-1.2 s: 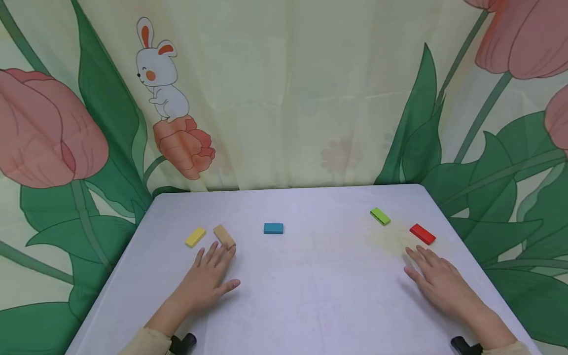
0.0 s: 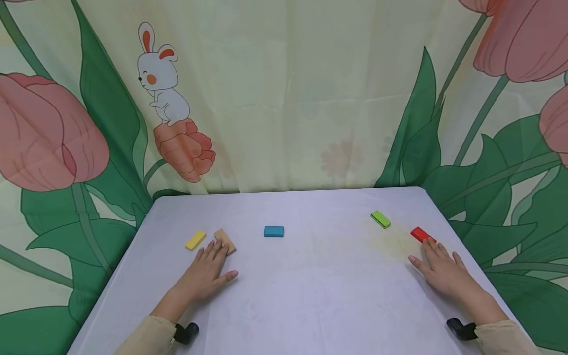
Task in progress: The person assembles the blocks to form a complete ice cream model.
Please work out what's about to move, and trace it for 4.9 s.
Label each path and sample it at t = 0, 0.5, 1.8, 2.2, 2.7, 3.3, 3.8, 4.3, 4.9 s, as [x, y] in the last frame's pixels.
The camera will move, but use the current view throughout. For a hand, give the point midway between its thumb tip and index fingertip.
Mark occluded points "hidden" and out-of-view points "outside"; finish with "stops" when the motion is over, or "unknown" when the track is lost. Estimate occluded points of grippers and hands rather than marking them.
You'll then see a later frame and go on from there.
plain wooden block: [225, 242] hidden [247, 258] [256, 262] [265, 269] [271, 273] [278, 277] [287, 280] [300, 282]
red block: [422, 236] [422, 236] [405, 240] [397, 242] [390, 245] [385, 244] [376, 244] [364, 245] [347, 248]
right hand: [422, 252] [424, 253] [415, 253] [406, 254] [397, 257] [394, 257] [387, 254] [375, 252] [357, 253]

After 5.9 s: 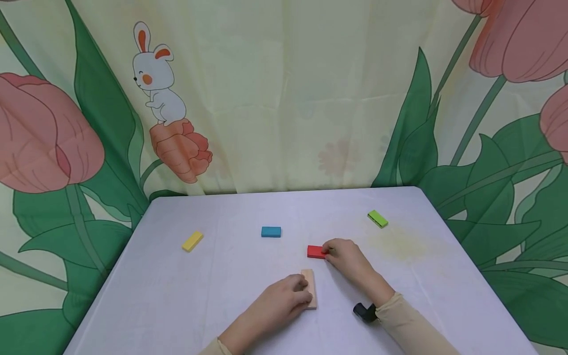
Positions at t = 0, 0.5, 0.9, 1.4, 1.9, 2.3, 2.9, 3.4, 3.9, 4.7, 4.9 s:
red block: [318, 252] [308, 258] [306, 262] stops
left hand: [312, 306] [315, 307] [314, 307] [314, 292] [302, 265] [304, 266] [307, 272] [305, 272] [297, 264] [277, 238] [278, 238]
right hand: [327, 257] [318, 262] [316, 266] [317, 265] [321, 260] [322, 260] [323, 263] [322, 263] [317, 273] [316, 282] [316, 282]

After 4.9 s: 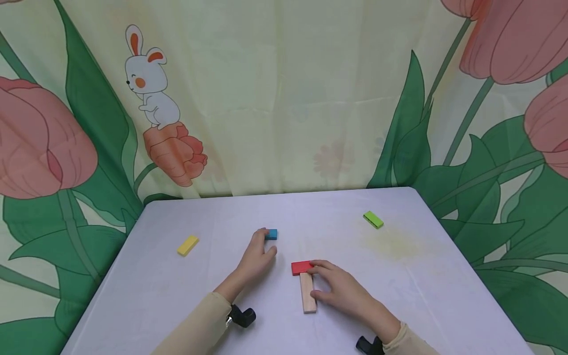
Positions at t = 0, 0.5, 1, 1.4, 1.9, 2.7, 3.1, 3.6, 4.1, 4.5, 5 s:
blue block: [270, 234] [272, 233] [280, 236] [291, 239] [298, 242] [296, 243] [296, 242] [298, 245] [300, 249] [301, 252] [301, 255]
left hand: [274, 240] [278, 244] [287, 247] [299, 250] [305, 253] [296, 254] [298, 253] [300, 257] [302, 262] [301, 265] [302, 269]
right hand: [312, 284] [312, 284] [312, 285] [312, 284] [312, 283] [312, 254] [307, 250] [310, 254] [311, 258] [313, 261] [314, 264]

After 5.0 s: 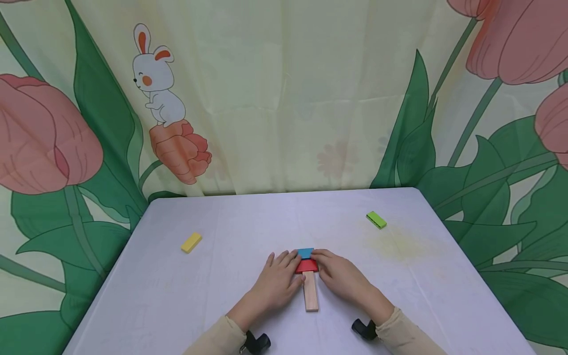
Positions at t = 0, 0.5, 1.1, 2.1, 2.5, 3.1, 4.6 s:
green block: [376, 219] [376, 219] [376, 219] [376, 219] [376, 219] [372, 216] [365, 222]
right hand: [318, 263] [318, 264] [318, 265] [320, 266] [336, 254] [374, 226] [374, 230]

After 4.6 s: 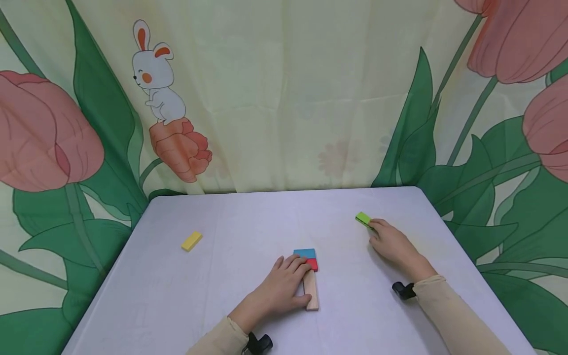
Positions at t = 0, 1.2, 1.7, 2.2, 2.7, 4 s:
green block: [366, 221] [342, 224] [334, 226] [325, 227] [315, 231] [304, 238]
right hand: [375, 230] [352, 233] unknown

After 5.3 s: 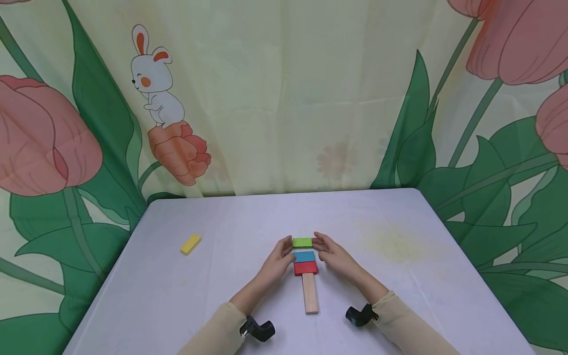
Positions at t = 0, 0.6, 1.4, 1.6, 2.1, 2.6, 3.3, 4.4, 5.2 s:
yellow block: [191, 244] [191, 244] [191, 244] [191, 244] [191, 244] [193, 241] [192, 241] [211, 237] [229, 234]
left hand: [297, 246] [298, 252] [282, 253] [266, 249] [224, 235] [194, 242] [190, 246] [211, 242] [228, 240]
right hand: [320, 244] [319, 251] [311, 272] [311, 280] stops

